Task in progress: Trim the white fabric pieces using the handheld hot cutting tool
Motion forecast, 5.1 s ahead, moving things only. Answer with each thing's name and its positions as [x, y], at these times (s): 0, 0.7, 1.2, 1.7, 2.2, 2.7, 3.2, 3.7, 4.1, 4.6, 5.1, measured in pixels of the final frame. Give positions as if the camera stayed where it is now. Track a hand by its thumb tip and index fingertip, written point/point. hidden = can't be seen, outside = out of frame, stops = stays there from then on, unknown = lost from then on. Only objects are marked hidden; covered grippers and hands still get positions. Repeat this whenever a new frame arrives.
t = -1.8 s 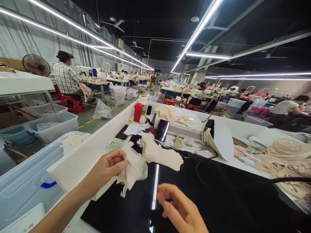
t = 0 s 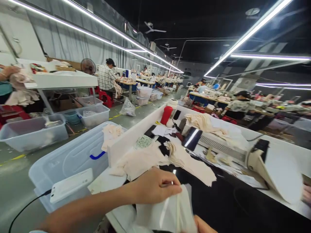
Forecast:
white fabric piece: [165, 212] [160, 199] [168, 203] [167, 203] [165, 204] [166, 203] [165, 201] [165, 199] [163, 199] [163, 199] [160, 200]
black handheld hot cutting tool: outside outside outside outside [285, 212] [280, 207] [285, 209] [281, 206] [280, 206] [286, 207] [277, 204]
left hand: [180, 190]/[179, 196] [180, 219]/[185, 229] outside [193, 226]/[203, 232] outside/[201, 231] outside/[201, 230] [194, 231]/[199, 230] [194, 230]/[197, 229] [188, 228]/[198, 231] [187, 229]/[195, 231] [183, 227]/outside

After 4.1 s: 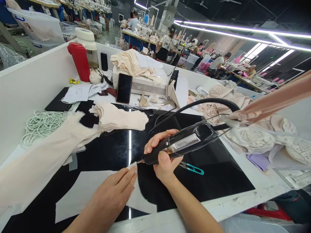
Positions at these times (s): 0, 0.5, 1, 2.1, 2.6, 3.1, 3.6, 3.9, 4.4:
white fabric piece: [96, 186] [96, 186] [96, 187] [96, 187] [96, 187] [95, 188] [88, 186] [92, 187] [93, 185]
black handheld hot cutting tool: [181, 144] [185, 143] [178, 144] [171, 146] [171, 146] [193, 150] [228, 181] [231, 181] [227, 179]
left hand: [128, 185]/[137, 176] [127, 187]/[136, 177] [125, 186]/[136, 179] [129, 184]/[137, 174] [128, 183]/[137, 174] [129, 182]/[137, 175] [126, 185]/[135, 175] [140, 196]/[145, 185] [139, 196]/[142, 185]
right hand: [159, 152]/[167, 133] [162, 151]/[170, 133] [158, 152]/[166, 134] [151, 154]/[160, 136] [151, 153]/[161, 135] [157, 155]/[173, 134] [186, 175]/[196, 155] [189, 179]/[194, 154] [185, 179]/[189, 155]

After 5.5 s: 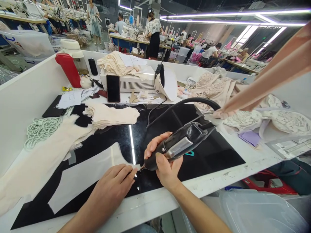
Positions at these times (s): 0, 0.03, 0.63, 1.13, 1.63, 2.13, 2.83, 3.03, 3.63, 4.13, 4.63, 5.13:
white fabric piece: [89, 175] [89, 175] [88, 174] [88, 174] [88, 174] [87, 175] [88, 175] [87, 175] [102, 163] [118, 175] [112, 176] [110, 178]
black handheld hot cutting tool: [176, 146] [176, 146] [176, 143] [162, 140] [167, 141] [168, 142] [167, 146] [173, 148] [174, 133] [169, 119] [161, 119] [158, 122]
left hand: [132, 178]/[137, 171] [131, 179]/[137, 172] [125, 180]/[131, 173] [123, 180]/[131, 173] [122, 180]/[132, 174] [123, 180]/[131, 173] [124, 180]/[131, 174] [124, 179]/[131, 174] [116, 176]/[122, 168] [120, 163]/[127, 160] [126, 161]/[133, 152] [124, 163]/[133, 152]
right hand: [154, 154]/[162, 138] [154, 154]/[162, 138] [156, 149]/[162, 134] [143, 148]/[150, 133] [146, 146]/[151, 134] [149, 147]/[155, 134] [148, 154]/[152, 139] [154, 155]/[158, 139] [156, 138]/[162, 129] [152, 124]/[157, 119] [144, 127]/[151, 121] [139, 132]/[148, 125]

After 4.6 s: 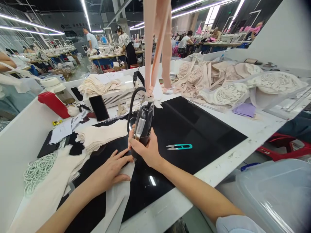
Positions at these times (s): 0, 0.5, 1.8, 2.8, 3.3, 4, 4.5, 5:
white fabric piece: [118, 197] [116, 200] [116, 202] hidden hidden [103, 206] [109, 207] [108, 211]
black handheld hot cutting tool: [142, 126] [140, 130] [139, 140] hidden hidden [136, 149] [142, 152] [142, 154]
right hand: [127, 140]/[134, 131] [123, 146]/[133, 137] [119, 159]/[128, 142] unknown

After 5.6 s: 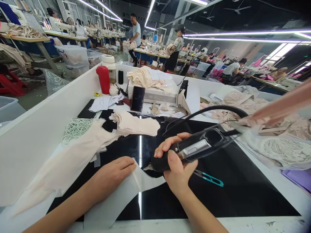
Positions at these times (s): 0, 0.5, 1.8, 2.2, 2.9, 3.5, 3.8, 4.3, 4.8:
white fabric piece: [121, 194] [119, 195] [121, 195] [123, 197] [124, 197] [126, 196] [126, 196] [125, 195] [114, 186]
black handheld hot cutting tool: [192, 149] [176, 139] [187, 145] [190, 148] [183, 149] [193, 153] [192, 155] [200, 164] [219, 178]
left hand: [124, 169]/[137, 168] [124, 170]/[138, 168] [125, 170]/[137, 168] [133, 176]/[141, 177] [132, 178]/[143, 177] [138, 183]/[146, 183] [137, 183]/[146, 183] [137, 184]/[145, 184] [145, 191]/[153, 190]
right hand: [167, 149]/[177, 138] [156, 140]/[166, 131] [165, 145]/[174, 136] [167, 151]/[176, 139] [161, 149]/[172, 141] [170, 154]/[179, 142] [169, 156]/[178, 145] [178, 166]/[187, 152] [189, 178]/[198, 162]

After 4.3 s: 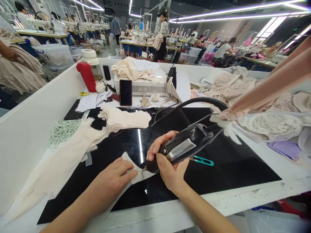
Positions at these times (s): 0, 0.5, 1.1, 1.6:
white fabric piece: [119, 188] [108, 181] [107, 183] [107, 184]
black handheld hot cutting tool: [179, 147] [196, 157] [191, 153] [198, 155]
left hand: [130, 176]/[139, 175] [139, 181]/[147, 179] [137, 184]/[147, 179] [136, 185]/[147, 179]
right hand: [157, 152]/[167, 138] [169, 162]/[178, 146] [167, 162]/[174, 144] [172, 163]/[180, 145]

